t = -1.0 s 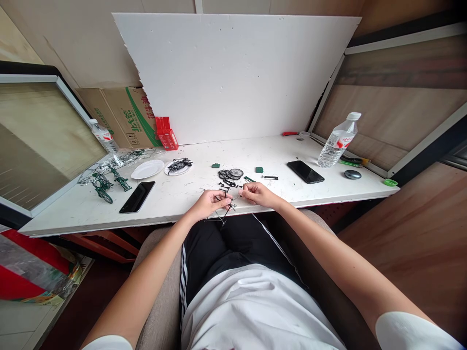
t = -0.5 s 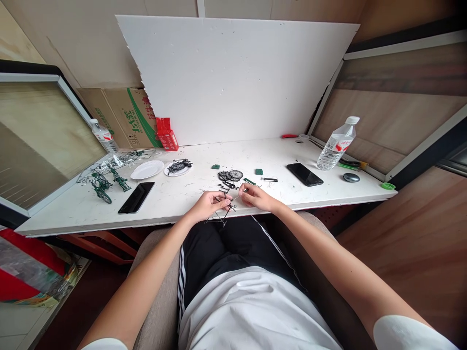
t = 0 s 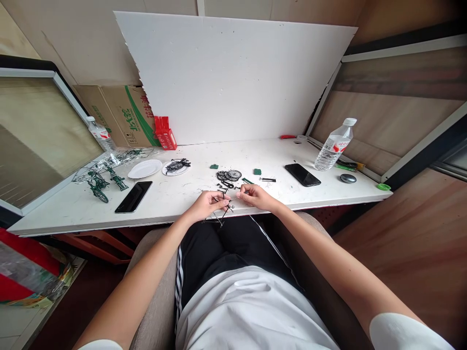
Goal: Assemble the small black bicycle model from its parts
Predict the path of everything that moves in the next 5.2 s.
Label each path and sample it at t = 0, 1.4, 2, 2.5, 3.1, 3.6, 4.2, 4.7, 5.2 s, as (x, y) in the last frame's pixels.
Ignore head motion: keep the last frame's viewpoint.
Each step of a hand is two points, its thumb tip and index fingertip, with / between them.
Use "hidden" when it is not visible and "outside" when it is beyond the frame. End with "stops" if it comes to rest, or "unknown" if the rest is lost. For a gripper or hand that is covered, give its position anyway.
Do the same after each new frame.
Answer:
black model bicycle frame: (223, 207) (200, 192) (196, 187) (191, 188) (191, 190) (193, 190) (195, 189) (192, 189) (188, 188)
left hand: (230, 202)/(230, 200) (198, 177)/(197, 180) (194, 173)/(192, 175) (190, 178)/(185, 173) (188, 177)/(190, 179) (189, 178)/(190, 179) (194, 180)/(197, 181) (200, 179)/(202, 176) (216, 187)/(217, 187)
right hand: (237, 194)/(244, 199) (246, 186)/(249, 187) (242, 189)/(238, 184) (236, 191)/(233, 183) (225, 185)/(222, 180) (229, 181)/(226, 180) (234, 179)/(230, 179) (232, 175)/(228, 176) (231, 181)/(224, 180)

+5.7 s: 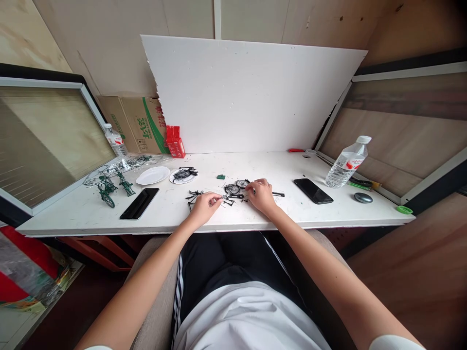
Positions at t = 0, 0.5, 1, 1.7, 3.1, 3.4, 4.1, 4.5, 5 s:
tiny black bicycle part: hidden hidden hidden hidden hidden hidden (254, 190) (239, 194) (230, 201)
right hand: (250, 190)/(245, 191) (248, 190)/(244, 191) (253, 191)/(249, 191) (258, 194)/(257, 195) (262, 202)/(262, 202) (260, 202)/(263, 202) (259, 189)/(259, 189) (238, 198)/(239, 199) (235, 203)/(237, 204)

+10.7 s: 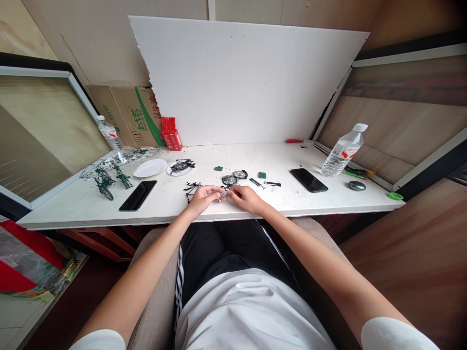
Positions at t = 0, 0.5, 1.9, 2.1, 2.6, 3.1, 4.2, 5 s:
tiny black bicycle part: (225, 193) (225, 193) (225, 194) (225, 194) (225, 193) (228, 193) (232, 187) (225, 196)
right hand: (228, 192)/(231, 198) (228, 192)/(233, 200) (229, 195)/(233, 201) (229, 195)/(233, 201) (229, 192)/(230, 196) (231, 189)/(227, 190) (233, 188)/(234, 186) (226, 200)/(226, 199)

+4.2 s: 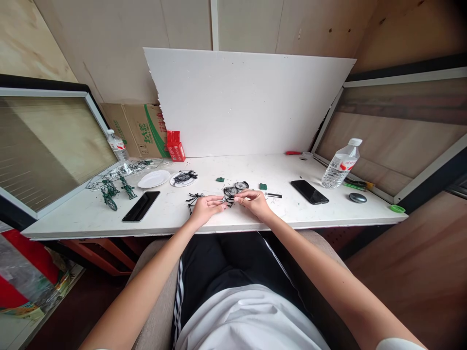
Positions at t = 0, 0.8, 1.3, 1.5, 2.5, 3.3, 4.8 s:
tiny black bicycle part: (233, 198) (226, 207) stops
right hand: (235, 200)/(235, 198) (228, 211)/(228, 210) stops

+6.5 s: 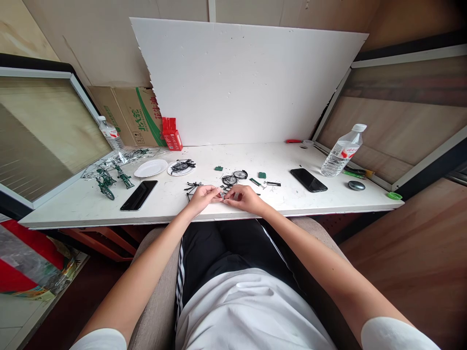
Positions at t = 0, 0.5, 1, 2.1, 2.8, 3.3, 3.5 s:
tiny black bicycle part: (222, 195) (222, 196) (222, 196) (222, 196) (223, 195) (212, 179) (208, 176)
left hand: (222, 189)/(221, 193) (222, 189)/(221, 193) (221, 189)/(222, 193) (223, 188)/(223, 193) (226, 193)/(223, 192) (215, 182)/(215, 184) (210, 178)/(209, 179)
right hand: (225, 201)/(225, 200) (226, 200)/(226, 200) (226, 201)/(226, 201) (226, 201)/(226, 200) (226, 198)/(226, 197) (238, 185)/(234, 185) (235, 189)/(231, 188)

